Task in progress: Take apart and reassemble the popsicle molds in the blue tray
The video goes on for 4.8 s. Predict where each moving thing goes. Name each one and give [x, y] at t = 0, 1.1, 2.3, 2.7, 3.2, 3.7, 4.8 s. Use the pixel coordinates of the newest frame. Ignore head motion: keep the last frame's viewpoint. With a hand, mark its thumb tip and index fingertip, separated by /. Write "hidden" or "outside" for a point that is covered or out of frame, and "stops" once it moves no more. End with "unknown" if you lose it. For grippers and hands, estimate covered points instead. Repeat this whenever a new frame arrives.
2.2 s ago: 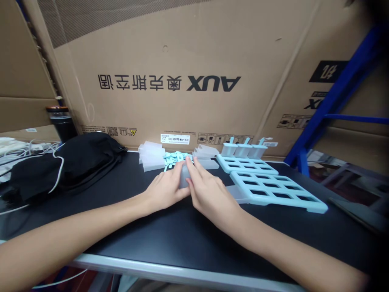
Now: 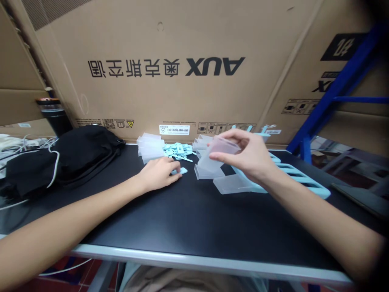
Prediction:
translucent popsicle mold cup: [224, 148] [214, 155] [192, 177] [191, 178] [191, 179] [194, 180] [164, 162]
light blue slotted mold lid: [180, 171] [191, 182] [191, 190] [192, 191] [192, 191] [195, 192] [166, 148]
left hand: [182, 174]/[178, 173] [186, 185]/[194, 182] [188, 195]/[189, 173] [188, 195]/[187, 178] [188, 193]/[188, 186] [190, 194]/[192, 186] [175, 153]/[168, 144]
right hand: [209, 155]/[214, 143] [210, 162]/[210, 145] [196, 181]/[183, 164] [194, 182]/[180, 162] [194, 181]/[182, 168] [195, 181]/[193, 172] [188, 154]/[190, 152]

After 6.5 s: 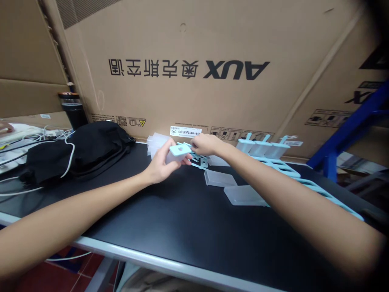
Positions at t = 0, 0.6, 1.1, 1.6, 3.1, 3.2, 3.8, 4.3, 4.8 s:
translucent popsicle mold cup: [177, 157] [180, 164] [190, 177] [188, 177] [248, 152] [249, 151] [249, 150] hidden hidden
translucent popsicle mold cup: [219, 161] [219, 161] [219, 161] [219, 161] [219, 161] [219, 161] [219, 161] [219, 161] [209, 162]
light blue slotted mold lid: [181, 149] [183, 156] [192, 164] [190, 165] [249, 143] [251, 143] [250, 142] hidden hidden
light blue popsicle stick: hidden [208, 167] [200, 139] [191, 157] [254, 139] [255, 138] [254, 139] hidden hidden
left hand: [183, 163]/[177, 155] [189, 165]/[186, 154] [198, 178]/[200, 176] [199, 180]/[194, 176] [197, 179]/[199, 179] [197, 179]/[199, 179] [196, 179]/[198, 181] [182, 166]/[184, 167] [190, 182]/[197, 174]
right hand: [194, 149]/[195, 150] [201, 167]/[194, 163] [204, 138]/[201, 136] [191, 165]/[199, 160] unknown

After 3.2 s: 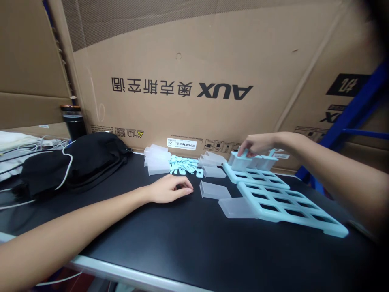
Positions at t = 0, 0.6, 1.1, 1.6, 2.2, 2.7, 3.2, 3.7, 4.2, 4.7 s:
translucent popsicle mold cup: [215, 191] [215, 191] [215, 191] [215, 191] [215, 191] [212, 194] [198, 182] [189, 186] [190, 188] [178, 200]
translucent popsicle mold cup: [214, 172] [214, 172] [214, 172] [203, 174] [199, 170] hidden hidden hidden [209, 178] [209, 178]
light blue slotted mold lid: hidden hidden hidden [191, 180] [185, 188] [186, 189] [190, 198] [189, 199] [187, 200] [165, 191]
left hand: [191, 191]/[194, 191] [191, 191]/[193, 194] [178, 178]/[180, 179] [185, 194]/[192, 186] [183, 194]/[188, 190] [184, 194]/[185, 184] [185, 204]/[185, 184] [186, 202]/[187, 181] [184, 201]/[186, 183] [186, 184]/[183, 167]
right hand: [251, 153]/[240, 157] [246, 151]/[239, 156] [216, 176]/[207, 169] [207, 182]/[196, 172] [196, 176]/[197, 172] [227, 200]/[220, 193] [207, 194]/[203, 184] [190, 200]/[186, 193] [175, 176]/[184, 187] [194, 170]/[190, 166]

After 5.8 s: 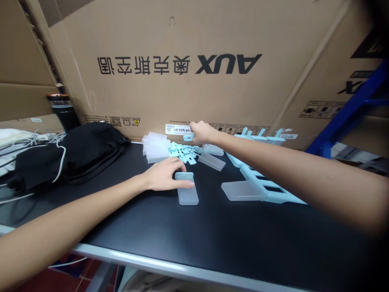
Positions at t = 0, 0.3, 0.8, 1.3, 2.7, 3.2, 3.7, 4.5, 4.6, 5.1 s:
translucent popsicle mold cup: [187, 191] [186, 187] [187, 177] [188, 178] [201, 174] [236, 158] [262, 146] stops
light blue slotted mold lid: [184, 175] [183, 172] [184, 162] [191, 166] [202, 159] [237, 148] [263, 140] stops
light blue popsicle stick: hidden hidden [196, 131] [199, 154] [203, 152] [240, 142] [267, 134] stops
left hand: [193, 183]/[184, 176] [192, 182]/[183, 174] [194, 182]/[181, 162] [196, 186]/[192, 177] [197, 197]/[193, 183] [192, 194]/[192, 187] [191, 193]/[192, 187] [191, 192]/[192, 187] [190, 190]/[192, 188] [188, 180]/[190, 175]
right hand: [196, 143]/[192, 134] [196, 154]/[194, 150] [200, 144]/[202, 140] [184, 128]/[196, 129] [202, 157]/[204, 148] unknown

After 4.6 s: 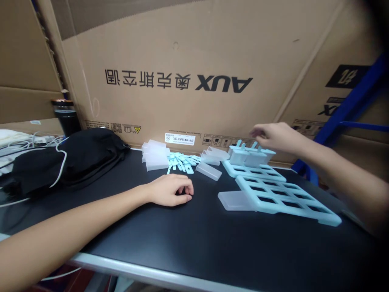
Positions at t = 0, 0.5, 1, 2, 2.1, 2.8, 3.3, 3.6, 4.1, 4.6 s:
translucent popsicle mold cup: [208, 172] [208, 172] [208, 172] [208, 172] [209, 173] [208, 181] [209, 185] [206, 187] [202, 187] [197, 185]
light blue slotted mold lid: [189, 170] [189, 170] [189, 170] [195, 196] stops
left hand: [188, 200]/[190, 198] [187, 190]/[188, 185] [187, 191]/[192, 187] [190, 198]/[196, 198] [189, 198]/[197, 191] [191, 198]/[194, 183] [192, 199]/[190, 181] [193, 199]/[192, 180] [192, 199]/[195, 185] [192, 198]/[195, 183]
right hand: [256, 142]/[248, 143] [240, 167]/[232, 164] [229, 180]/[225, 180] [221, 173]/[215, 166] [213, 177]/[212, 171] [213, 177]/[213, 173] [217, 185]/[219, 176] [214, 186]/[223, 184] [213, 186]/[203, 178] [208, 185]/[194, 173]

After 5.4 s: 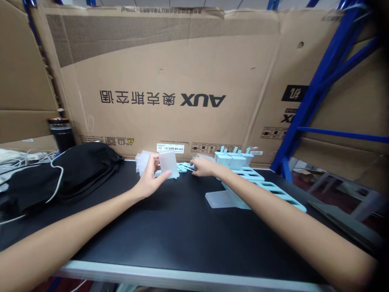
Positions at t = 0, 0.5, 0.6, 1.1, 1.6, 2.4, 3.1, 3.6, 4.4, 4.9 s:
translucent popsicle mold cup: [168, 164] [171, 190] [171, 190] [173, 181] [175, 177] [177, 188] [179, 190] [247, 155] [251, 164] [250, 165]
light blue slotted mold lid: [170, 175] hidden hidden hidden [165, 171] [178, 183] [179, 179] [252, 147] [253, 157] [252, 157]
light blue popsicle stick: [190, 167] [192, 163] [197, 162] [203, 164] [191, 181] [189, 172] [184, 173] [260, 139] [254, 151] [254, 151]
left hand: [170, 171]/[164, 161] [173, 177]/[168, 161] [177, 187]/[176, 172] [173, 189]/[176, 168] [174, 180]/[169, 158] [183, 193]/[184, 185] [178, 197]/[171, 196] [182, 195]/[177, 193] [177, 192]/[176, 194] [176, 192]/[176, 194]
right hand: [195, 173]/[191, 169] [198, 172]/[199, 171] [202, 172]/[203, 171] [203, 172]/[201, 167] [190, 189]/[194, 189] [184, 181]/[192, 185] [179, 194]/[172, 180] [244, 149]/[245, 146] [249, 161]/[247, 157] [248, 159]/[254, 148]

